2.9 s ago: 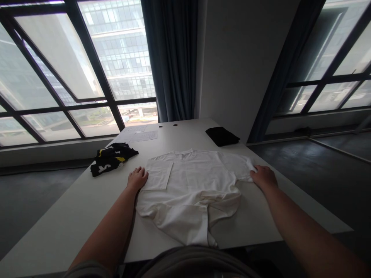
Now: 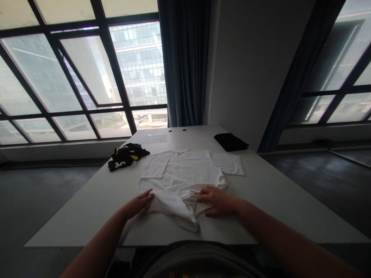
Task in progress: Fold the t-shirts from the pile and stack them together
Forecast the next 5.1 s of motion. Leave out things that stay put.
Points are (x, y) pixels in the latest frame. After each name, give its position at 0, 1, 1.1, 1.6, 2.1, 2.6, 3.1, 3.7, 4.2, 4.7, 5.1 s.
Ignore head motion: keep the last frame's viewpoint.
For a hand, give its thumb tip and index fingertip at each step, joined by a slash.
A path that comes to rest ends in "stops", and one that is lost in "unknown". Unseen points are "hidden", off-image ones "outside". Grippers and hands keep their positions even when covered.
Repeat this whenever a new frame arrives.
white t-shirt: (184, 182) (188, 190) (190, 191) (191, 190) (190, 190) (191, 191) (191, 191) (189, 191) stops
left hand: (154, 196)/(154, 192) (135, 207)/(139, 206) (136, 198)/(139, 203) (160, 184)/(160, 175) (150, 181)/(149, 176) (145, 181)/(145, 181) stops

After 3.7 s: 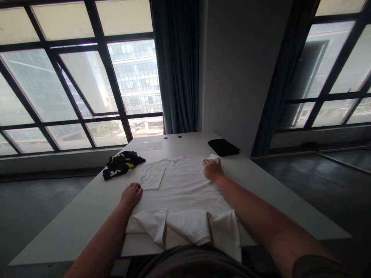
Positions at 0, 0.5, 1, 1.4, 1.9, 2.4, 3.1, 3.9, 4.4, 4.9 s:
white t-shirt: (184, 196) (184, 196) (182, 196) (182, 196) (182, 196) (182, 197) (184, 196) (183, 176) (183, 175) (184, 179)
left hand: (141, 189)/(140, 189) (141, 189)/(140, 188) (140, 189)/(140, 188) (141, 189)/(140, 187) (146, 190)/(147, 184) (146, 192)/(146, 185) (145, 196)/(147, 187) (155, 175)/(153, 171) (163, 196)/(166, 188) (165, 202)/(168, 196)
right hand: (205, 169)/(201, 163) (195, 180)/(193, 173) (192, 169)/(191, 161) (189, 176)/(189, 167) (198, 172)/(198, 167) (206, 175)/(207, 169) (218, 187)/(214, 179) (210, 171)/(209, 166) (205, 192)/(200, 185) (213, 217)/(208, 212)

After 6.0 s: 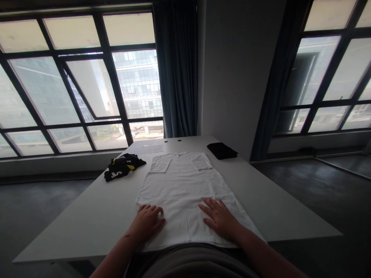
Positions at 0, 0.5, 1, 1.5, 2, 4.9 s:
left hand: (163, 218)/(163, 215) (146, 218)/(151, 208) (146, 212)/(149, 211) (138, 205)/(141, 208) (137, 208)/(136, 208) (157, 172)/(155, 170)

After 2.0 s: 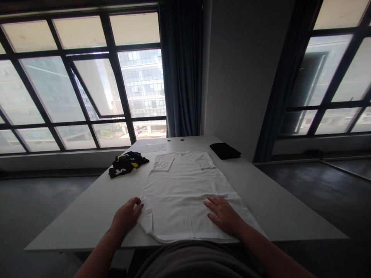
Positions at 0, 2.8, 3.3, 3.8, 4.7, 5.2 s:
white t-shirt: (187, 191) (188, 189) (193, 188) (194, 189) (190, 191) (183, 183)
left hand: (141, 204)/(140, 204) (160, 171)/(158, 168) unknown
right hand: (208, 215)/(204, 203) (206, 212)/(198, 206) (206, 212)/(197, 202) (206, 212)/(198, 201) (174, 172)/(174, 172) unknown

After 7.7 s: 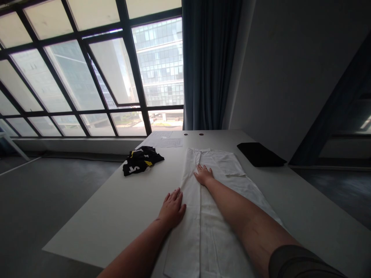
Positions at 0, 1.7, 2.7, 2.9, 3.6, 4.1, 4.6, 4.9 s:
white t-shirt: (213, 197) (212, 185) (211, 186) (211, 185) (210, 184) (215, 187) (215, 190) (218, 192)
left hand: (184, 205)/(183, 193) (184, 195)/(182, 185) (191, 200)/(190, 189) (192, 202)/(189, 189) (190, 202)/(187, 189) (191, 207)/(188, 192) (185, 250)/(196, 232) (181, 259)/(192, 241)

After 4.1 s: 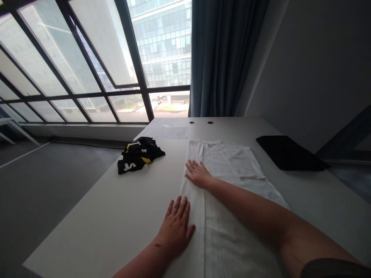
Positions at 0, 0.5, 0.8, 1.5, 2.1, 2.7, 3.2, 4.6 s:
white t-shirt: (226, 195) (226, 201) (230, 205) (230, 205) (233, 206) (222, 211) (215, 209) (212, 208)
left hand: (195, 226)/(192, 203) outside/(200, 269) outside outside outside outside (219, 276)/outside outside
right hand: (186, 174)/(185, 164) (187, 171)/(185, 163) (235, 174)/(230, 164) (294, 173)/(273, 173) (265, 168)/(253, 165) (236, 148)/(232, 148) (213, 162)/(213, 155) (215, 179)/(213, 168)

